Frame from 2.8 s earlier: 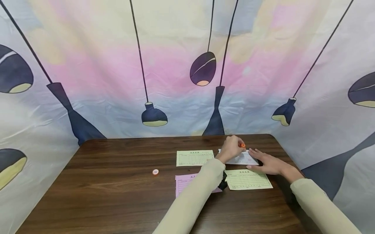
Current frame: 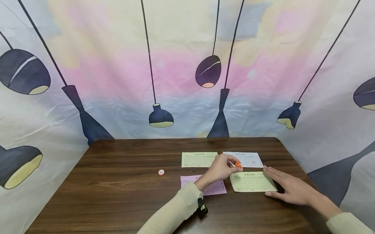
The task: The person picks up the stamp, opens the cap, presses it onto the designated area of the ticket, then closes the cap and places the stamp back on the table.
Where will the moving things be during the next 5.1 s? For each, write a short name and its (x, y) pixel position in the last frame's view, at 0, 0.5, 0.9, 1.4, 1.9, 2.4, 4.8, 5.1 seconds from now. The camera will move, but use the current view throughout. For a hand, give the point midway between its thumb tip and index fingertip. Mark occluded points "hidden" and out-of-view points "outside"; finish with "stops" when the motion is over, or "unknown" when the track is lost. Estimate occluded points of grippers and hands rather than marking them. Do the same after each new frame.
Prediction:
small orange stamp: (238, 165) (240, 166) (247, 166) (257, 166) (266, 174) (268, 179) stops
left hand: (238, 169) (240, 171) (246, 170) (257, 171) (266, 178) (268, 182) (268, 187) (267, 187)

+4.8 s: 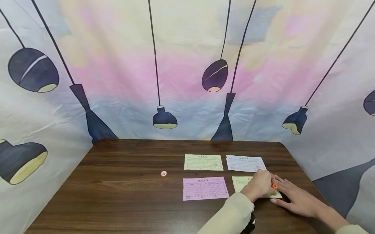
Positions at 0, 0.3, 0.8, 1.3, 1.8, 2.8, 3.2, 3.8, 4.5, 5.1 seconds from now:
small orange stamp: (274, 187) (274, 187) (274, 187) (274, 187) (274, 187) (275, 185) (270, 174) (248, 172) (232, 173) (220, 174)
left hand: (272, 192) (271, 193) (272, 193) (272, 192) (272, 193) (274, 189) (270, 178) (248, 177) (232, 178) (219, 179)
right hand: (266, 190) (266, 191) (266, 191) (266, 190) (266, 190) (266, 189) (265, 189) (262, 189) (250, 184) (227, 186)

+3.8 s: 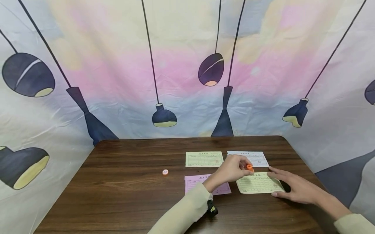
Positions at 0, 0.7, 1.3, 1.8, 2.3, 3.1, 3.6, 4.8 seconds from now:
small orange stamp: (250, 168) (234, 169) (222, 170) (212, 172) (207, 172) (213, 172) (219, 176) (222, 183)
left hand: (250, 172) (234, 174) (220, 175) (211, 176) (206, 177) (212, 178) (217, 179) (220, 188)
right hand: (265, 184) (252, 179) (229, 182) (221, 184) (219, 187) stops

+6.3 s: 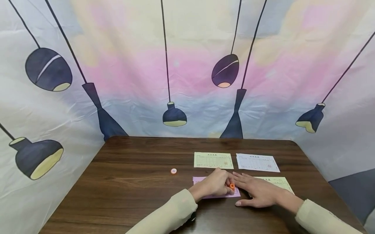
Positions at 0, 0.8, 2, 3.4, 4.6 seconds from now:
small orange stamp: (232, 187) (232, 186) (230, 182) (203, 171) (163, 153)
left hand: (229, 192) (228, 192) (228, 187) (201, 177) (160, 154)
right hand: (228, 191) (227, 190) (228, 191) (221, 175) (188, 173)

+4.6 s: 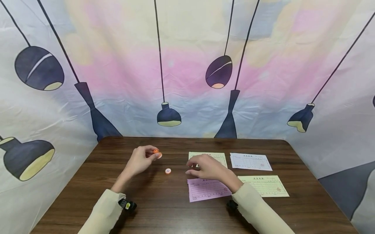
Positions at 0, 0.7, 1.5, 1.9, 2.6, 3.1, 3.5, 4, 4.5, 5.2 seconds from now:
small orange stamp: (157, 153) (146, 152) (143, 153) (145, 154) (154, 158) (167, 163) (177, 164) (186, 166) (189, 166) (190, 167)
round orange and white stamp cap: (168, 171) (168, 171) (168, 170) (167, 172) (170, 166) (181, 164) (190, 161) (193, 164) stops
left hand: (155, 154) (143, 151) (140, 153) (142, 154) (151, 158) (163, 164) (172, 164) (182, 167) (185, 167) (187, 168)
right hand: (182, 172) (171, 169) (159, 173) (161, 173) (165, 168) (174, 166) (184, 163) (188, 166) (190, 168) (189, 169)

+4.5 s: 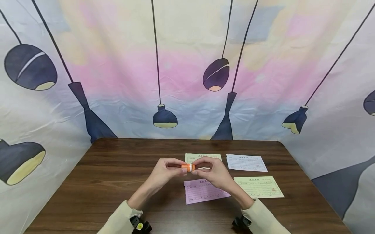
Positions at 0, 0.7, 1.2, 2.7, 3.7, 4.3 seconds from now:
small orange stamp: (186, 168) (188, 168) (190, 167) (171, 167) (167, 173) (166, 175)
round orange and white stamp cap: (193, 167) (192, 168) (194, 168) (174, 171) (168, 178) (168, 179)
left hand: (182, 169) (184, 170) (187, 171) (171, 169) (164, 174) (164, 176)
right hand: (187, 170) (187, 171) (189, 169) (196, 172) (211, 164) (214, 162)

